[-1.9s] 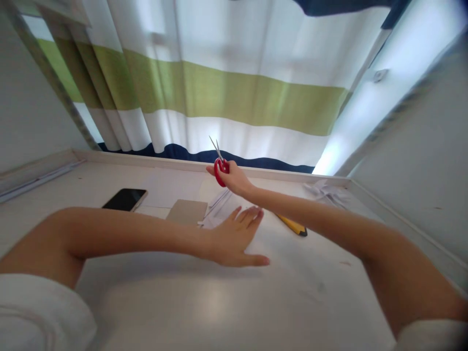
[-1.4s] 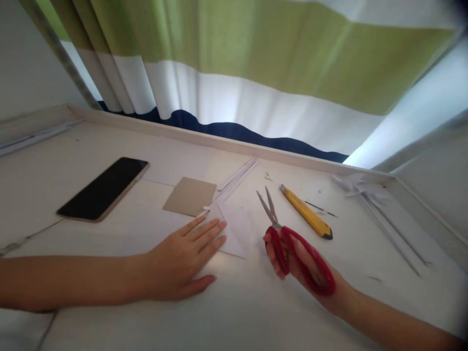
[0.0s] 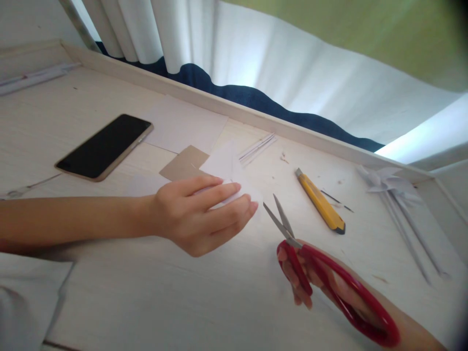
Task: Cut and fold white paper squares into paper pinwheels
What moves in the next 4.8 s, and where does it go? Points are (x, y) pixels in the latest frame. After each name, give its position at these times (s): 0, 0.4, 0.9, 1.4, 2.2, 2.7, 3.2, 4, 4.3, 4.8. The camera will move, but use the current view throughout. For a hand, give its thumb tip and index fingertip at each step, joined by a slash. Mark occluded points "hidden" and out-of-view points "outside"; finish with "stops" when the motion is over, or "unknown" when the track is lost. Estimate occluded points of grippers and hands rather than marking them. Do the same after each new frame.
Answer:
red-handled scissors: (309, 261) (302, 279) (297, 278) (301, 283) (303, 287) (302, 288) (295, 282) (286, 271) (288, 272) (285, 280)
creased white paper square: (230, 180) (234, 181) (228, 199) (228, 203) (229, 199) (230, 199) (238, 188) (232, 200) (226, 197) (226, 197)
left hand: (235, 223)/(258, 216) (231, 228)/(258, 219) (230, 240)/(249, 234) (227, 234)/(238, 239) (225, 241)/(244, 248) (218, 236)/(246, 264) (227, 233)/(257, 243) (237, 241)/(250, 246) (247, 349)/(234, 311) (248, 221)/(240, 254)
right hand: (316, 275)/(280, 266) (327, 312)/(278, 289) (311, 292)/(276, 294) (318, 302)/(279, 301) (311, 295)/(279, 305) (309, 293)/(279, 302) (296, 292)/(275, 290) (283, 270)/(268, 281) (285, 273)/(269, 283) (283, 287)/(266, 291)

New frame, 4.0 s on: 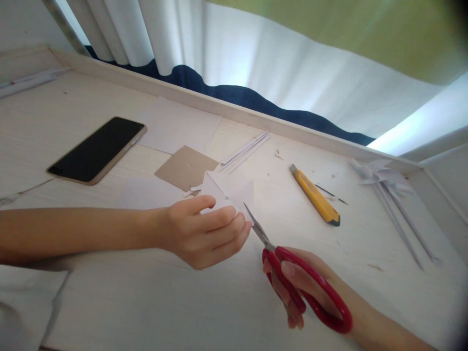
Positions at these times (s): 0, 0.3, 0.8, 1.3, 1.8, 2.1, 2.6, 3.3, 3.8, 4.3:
red-handled scissors: (282, 263) (284, 264) (280, 271) (290, 237) (243, 169) (277, 158) (291, 162) (272, 240) (259, 255) (259, 254)
creased white paper square: (227, 197) (221, 194) (221, 194) (221, 194) (220, 195) (228, 186) (241, 198) (205, 150) (207, 158) (209, 159)
left hand: (232, 236)/(246, 241) (244, 339)/(232, 305) (242, 216)/(236, 249) (228, 251)/(227, 261) (222, 245)/(224, 253) (226, 206)/(225, 228) (245, 224)/(218, 251) (220, 182)/(223, 223) (221, 185)/(226, 228) (223, 189)/(226, 233)
right hand: (278, 261)/(265, 275) (280, 264)/(267, 276) (278, 277)/(263, 284) (270, 252)/(271, 239) (239, 184)/(242, 172) (260, 180)/(260, 164) (275, 188)/(274, 172) (272, 250)/(246, 250) (272, 275)/(244, 274) (269, 273)/(246, 274)

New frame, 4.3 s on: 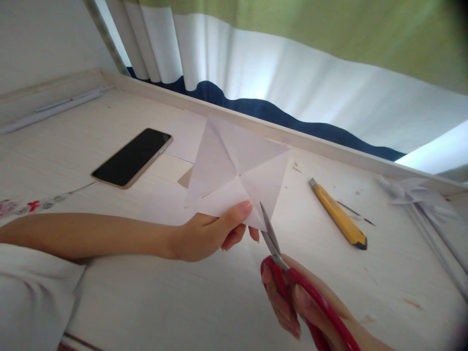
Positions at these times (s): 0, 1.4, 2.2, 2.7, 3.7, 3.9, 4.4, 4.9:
creased white paper square: (239, 175) (236, 177) (235, 176) (236, 178) (236, 180) (237, 180) (241, 186) (240, 187)
left hand: (249, 203)/(251, 246) (247, 202)/(249, 243) (246, 202)/(252, 244) (246, 202)/(247, 245) (248, 205)/(249, 248) (248, 206)/(249, 249) (251, 212)/(251, 257) (250, 213)/(244, 258)
right hand: (299, 295)/(270, 292) (291, 283)/(269, 288) (287, 280)/(267, 292) (283, 280)/(268, 295) (282, 286)/(271, 296) (292, 290)/(275, 296) (303, 298)/(280, 300) (277, 291)/(274, 298)

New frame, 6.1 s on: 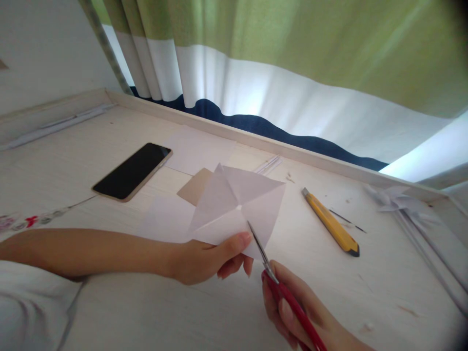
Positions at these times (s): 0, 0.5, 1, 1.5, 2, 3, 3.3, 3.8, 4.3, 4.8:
left hand: (253, 231)/(242, 277) (253, 233)/(234, 277) (254, 237)/(231, 280) (258, 241)/(227, 282) (259, 245)/(222, 281) (256, 245)/(221, 283) (258, 246)/(223, 282) (260, 245)/(223, 281) (261, 248)/(223, 285) (262, 249)/(222, 283)

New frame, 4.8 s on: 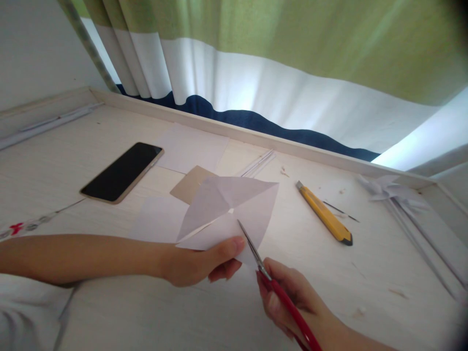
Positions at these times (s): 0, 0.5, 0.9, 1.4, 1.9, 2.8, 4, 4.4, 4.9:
red-handled scissors: (271, 285) (271, 285) (270, 285) (270, 285) (271, 285) (272, 284) (314, 230) (301, 235) (305, 245)
creased white paper square: (231, 210) (230, 212) (232, 211) (232, 210) (232, 210) (228, 203) (246, 222) (251, 227) (250, 223)
left hand: (253, 244)/(215, 279) (251, 243)/(215, 279) (252, 244)/(214, 280) (249, 245)/(212, 280) (251, 245)/(214, 280) (244, 233)/(210, 272) (230, 245)/(219, 259) (246, 231)/(230, 258) (263, 297)/(239, 298)
right hand: (264, 297)/(268, 304) (265, 299)/(270, 308) (262, 301)/(263, 302) (265, 296)/(264, 303) (264, 295)/(267, 307) (265, 295)/(274, 307) (289, 233)/(285, 228) (274, 244)/(280, 238) (277, 248)/(285, 246)

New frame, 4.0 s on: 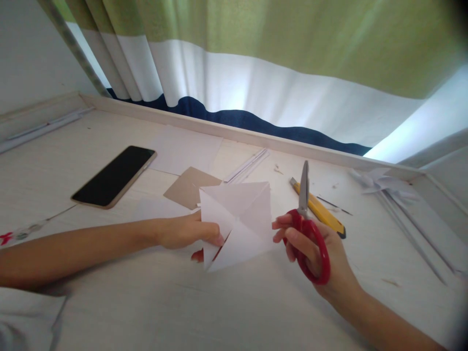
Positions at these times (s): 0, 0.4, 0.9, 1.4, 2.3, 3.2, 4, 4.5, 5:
red-handled scissors: (304, 224) (293, 230) (296, 240) (293, 247) (290, 265) (268, 269) (267, 272) stops
creased white paper square: (238, 220) (243, 225) (243, 221) (243, 220) (219, 182) (211, 176) (215, 186) (216, 189) (219, 190)
left hand: (221, 244)/(211, 258) (236, 228)/(222, 256) (255, 293)/(233, 295) (245, 265)/(248, 288) (233, 216)/(214, 250) (225, 208)/(206, 241) (232, 220)/(214, 255) (232, 223)/(214, 258) (234, 223)/(214, 258)
right hand: (280, 229)/(277, 225) (266, 240)/(273, 235) (269, 244)/(277, 242) (261, 257)/(275, 254) (282, 272)/(269, 274) (251, 277)/(260, 286) (250, 283)/(255, 295) (249, 283)/(255, 295) (249, 284)/(257, 299)

